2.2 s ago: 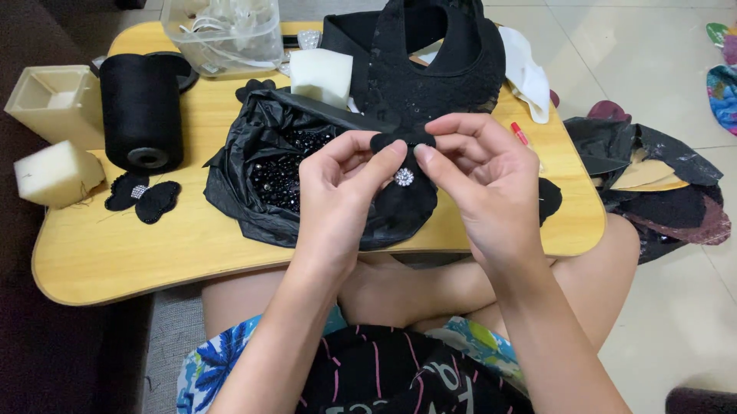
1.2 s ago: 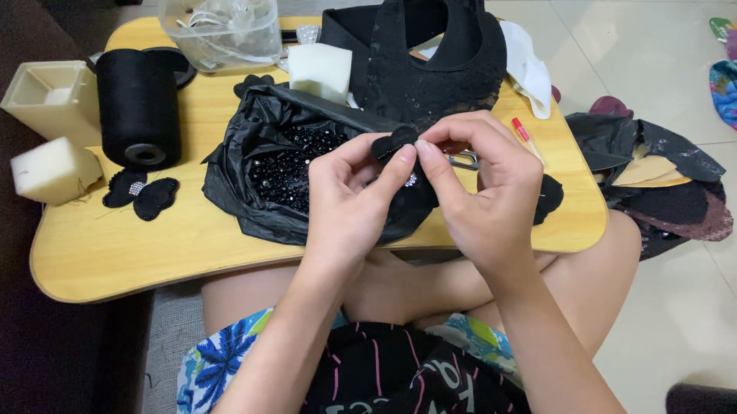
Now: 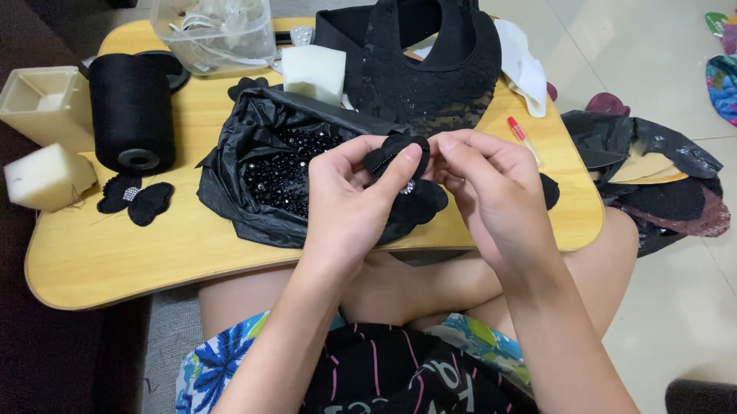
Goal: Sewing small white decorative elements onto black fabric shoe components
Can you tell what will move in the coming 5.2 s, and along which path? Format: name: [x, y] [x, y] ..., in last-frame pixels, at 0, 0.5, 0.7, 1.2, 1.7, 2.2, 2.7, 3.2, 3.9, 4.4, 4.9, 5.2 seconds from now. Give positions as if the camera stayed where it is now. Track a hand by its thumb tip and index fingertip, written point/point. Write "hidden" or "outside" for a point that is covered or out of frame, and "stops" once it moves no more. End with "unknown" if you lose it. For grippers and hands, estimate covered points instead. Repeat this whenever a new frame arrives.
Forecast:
black fabric bow with round rhinestone: [408, 183] [412, 183] [410, 183] [414, 187] [433, 173] [426, 188] [436, 182] [436, 169] [213, 85] [197, 100] [267, 133] [288, 152]
left hand: [410, 157]/[412, 152] [416, 159]/[414, 148] [413, 159]/[409, 150] [420, 166]/[415, 154] [409, 152]/[411, 157] [418, 170]/[419, 165] [395, 159]/[408, 171] [437, 197]/[435, 195] [238, 115]/[237, 104] [218, 129]/[224, 121] [262, 161]/[279, 159] [277, 171]/[287, 180]
right hand: [452, 146]/[430, 145] [444, 152]/[433, 142] [441, 158]/[429, 146] [441, 149]/[426, 146] [465, 132]/[448, 140] [438, 153]/[425, 154] [457, 144]/[438, 155] [468, 130]/[443, 140] [429, 139]/[425, 150] [426, 140]/[424, 155] stops

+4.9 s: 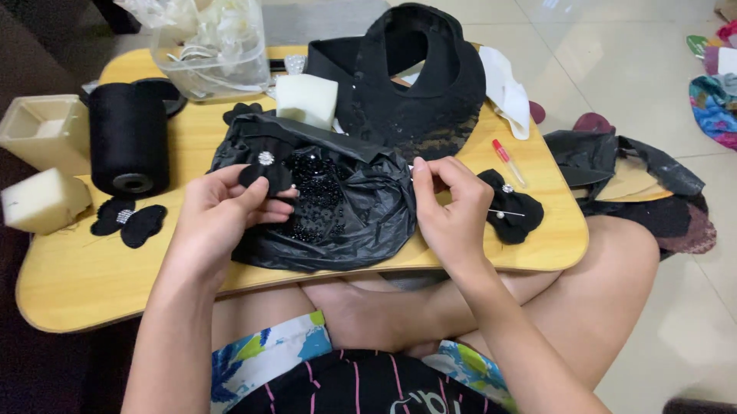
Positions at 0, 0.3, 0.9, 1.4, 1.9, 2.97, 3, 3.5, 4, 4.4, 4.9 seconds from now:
black fabric bow with round rhinestone: [266, 159] [287, 175] [284, 185] stops
thin sewing needle: [507, 213] [507, 213] [507, 213] [507, 213] [507, 213] [507, 213] [507, 213] [503, 206] [504, 185] [504, 165] hidden
left hand: [261, 184]/[278, 182] [276, 193]/[286, 201] [257, 182]/[250, 186] [264, 167]/[261, 174] [219, 173]/[215, 183] [479, 205]/[481, 197] [484, 210]/[485, 200] [472, 202]/[470, 205] [478, 181]/[475, 187] [489, 182]/[493, 180] [479, 191]/[477, 196]
right hand: [419, 166]/[419, 178] [419, 166]/[418, 179] [416, 172]/[417, 184] [415, 176]/[417, 187] [415, 174]/[416, 190] [540, 179]/[538, 176] [540, 182]/[538, 179] [564, 200]/[562, 196] [563, 182]/[556, 179] [523, 157]/[520, 154] [488, 176]/[484, 168]

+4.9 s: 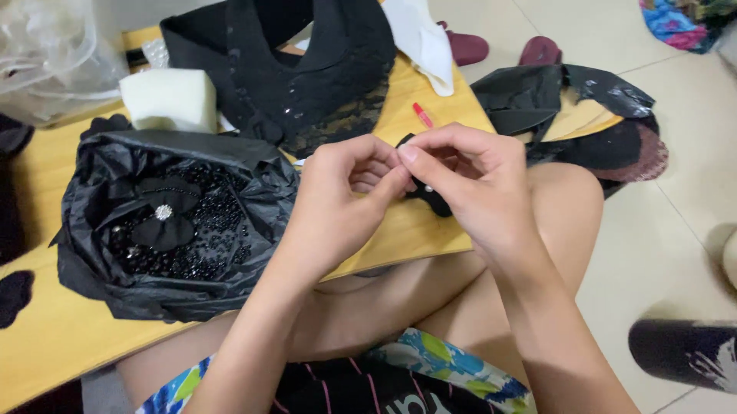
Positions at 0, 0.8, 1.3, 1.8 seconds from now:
thin sewing needle: hidden hidden [167, 163] [83, 198]
small clear tube with red cap: [425, 118] [466, 92] [371, 152] [197, 262]
left hand: [404, 176]/[403, 182] [348, 146]/[354, 143] [195, 184]/[202, 182] [119, 213]/[123, 192]
right hand: [409, 159]/[405, 149] [467, 99]/[472, 100] [211, 165]/[208, 157] [109, 187]/[113, 187]

